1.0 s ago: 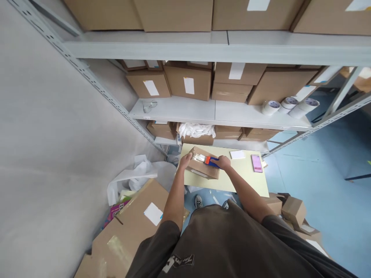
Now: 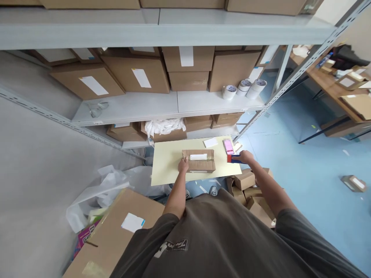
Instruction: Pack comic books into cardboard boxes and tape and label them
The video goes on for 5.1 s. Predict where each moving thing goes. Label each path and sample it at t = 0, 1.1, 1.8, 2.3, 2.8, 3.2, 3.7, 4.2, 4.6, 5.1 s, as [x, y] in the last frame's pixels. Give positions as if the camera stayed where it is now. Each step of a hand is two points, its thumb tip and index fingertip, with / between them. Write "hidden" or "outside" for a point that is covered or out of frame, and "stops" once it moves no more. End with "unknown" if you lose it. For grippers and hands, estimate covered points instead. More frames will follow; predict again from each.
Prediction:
small cardboard box: [198, 161] [179, 162] [192, 158] [193, 159] [194, 159] [193, 157] [191, 153] [192, 152] [189, 151] [187, 152]
orange and blue tape dispenser: [235, 159] hidden [225, 157] [215, 163] [223, 163] stops
left hand: [186, 157]/[186, 160] [169, 157]/[168, 158] [185, 153]/[183, 153] [186, 154]/[183, 154] [186, 153]/[184, 154] [186, 153]/[184, 153] [182, 154]/[180, 150] [183, 163]/[180, 158] [199, 146]/[198, 141] [207, 143]/[203, 140]

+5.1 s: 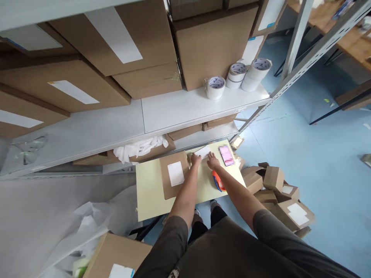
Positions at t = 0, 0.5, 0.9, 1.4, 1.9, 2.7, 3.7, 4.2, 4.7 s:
strip of white labels: [203, 153] [207, 153] [208, 156] [204, 156] [215, 157] [212, 152] stops
single white label: hidden hidden hidden hidden [199, 158] [185, 177] [175, 178] [175, 178] [185, 192]
left hand: [200, 156]/[195, 152] [203, 155]/[204, 154] [203, 160]/[203, 157] [200, 161]/[201, 160] [201, 159]/[200, 158] [188, 178]/[185, 180] [183, 189]/[182, 184] [183, 189]/[182, 185] [191, 192]/[189, 186]
right hand: [208, 162]/[207, 154] [207, 161]/[209, 151] [212, 155]/[214, 154] [205, 162]/[203, 158] [210, 159]/[215, 159] [187, 170]/[180, 167] [192, 190]/[193, 189] [192, 190]/[193, 188] [188, 195]/[189, 192]

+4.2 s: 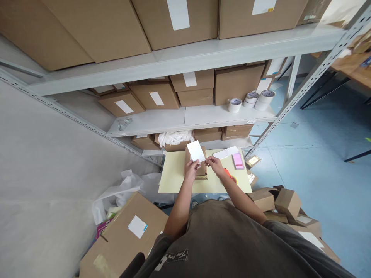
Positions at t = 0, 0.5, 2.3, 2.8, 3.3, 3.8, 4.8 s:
small cardboard box: [197, 165] [197, 165] [197, 165] [197, 165] [197, 165] [197, 165] [186, 161]
single white label: [196, 151] [201, 161] [146, 158] [177, 155] [196, 162] [200, 165] [176, 164]
left hand: [199, 159]/[198, 160] [204, 161]/[204, 160] [143, 162]/[149, 163] [179, 166]/[180, 164] [192, 165]/[192, 169] [196, 169]/[196, 173] [177, 164]/[177, 160]
right hand: [205, 160]/[206, 162] [202, 161]/[203, 162] [165, 134]/[168, 135] [177, 159]/[181, 164] [196, 164]/[200, 168] [203, 169]/[205, 166] [183, 171]/[185, 167]

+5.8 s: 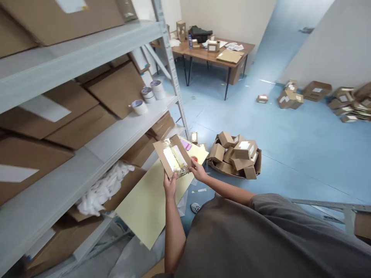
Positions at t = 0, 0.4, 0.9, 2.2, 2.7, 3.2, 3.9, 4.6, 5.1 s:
small cardboard box: [173, 157] [216, 143] [229, 149] [229, 149] [229, 149] [229, 149] [229, 149] hidden hidden
orange and blue tape dispenser: [194, 161] [194, 161] [194, 161] [190, 161] [193, 164] [170, 162] [152, 174] [142, 133] [131, 130]
left hand: [175, 172]/[167, 166] [222, 149]/[217, 145] [224, 135]/[217, 130] [178, 178]/[174, 176] [189, 183]/[187, 182] [154, 181]/[151, 177] [130, 187]/[135, 183] [128, 166]/[102, 175] [132, 194]/[129, 192]
right hand: [189, 168]/[187, 157] [235, 151]/[234, 143] [251, 138]/[251, 134] [192, 163]/[189, 160] [194, 168]/[194, 165] [175, 168]/[171, 162] [158, 177]/[155, 172] [146, 137]/[141, 133] [135, 129]/[130, 126]

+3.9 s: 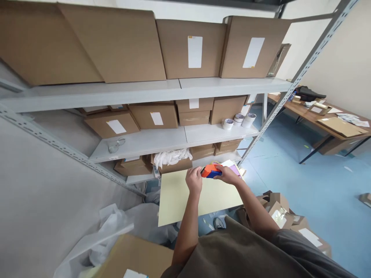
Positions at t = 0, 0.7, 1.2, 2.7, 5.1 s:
orange and blue tape dispenser: [211, 171] [221, 139] [215, 132] hidden hidden
large flattened cardboard box: [136, 259] [136, 259] [136, 259] outside hidden
left hand: [199, 167]/[202, 167] [206, 153]/[191, 147] [194, 172]/[191, 169] outside outside
right hand: [214, 177]/[214, 172] [222, 143]/[221, 139] [217, 133]/[216, 130] [160, 267]/[158, 262] outside

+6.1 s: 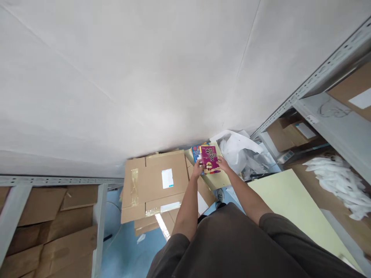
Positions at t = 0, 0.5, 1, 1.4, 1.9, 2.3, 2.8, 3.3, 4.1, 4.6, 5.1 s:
magenta comic book: [210, 158] [229, 168] [363, 257] outside outside outside outside outside [361, 243] [320, 211] [301, 179]
right hand: [215, 162]/[216, 156] [239, 176]/[239, 168] [352, 263]/[351, 250] outside outside outside outside outside [335, 244]/[337, 239] [305, 219]/[303, 217] [285, 186]/[285, 184]

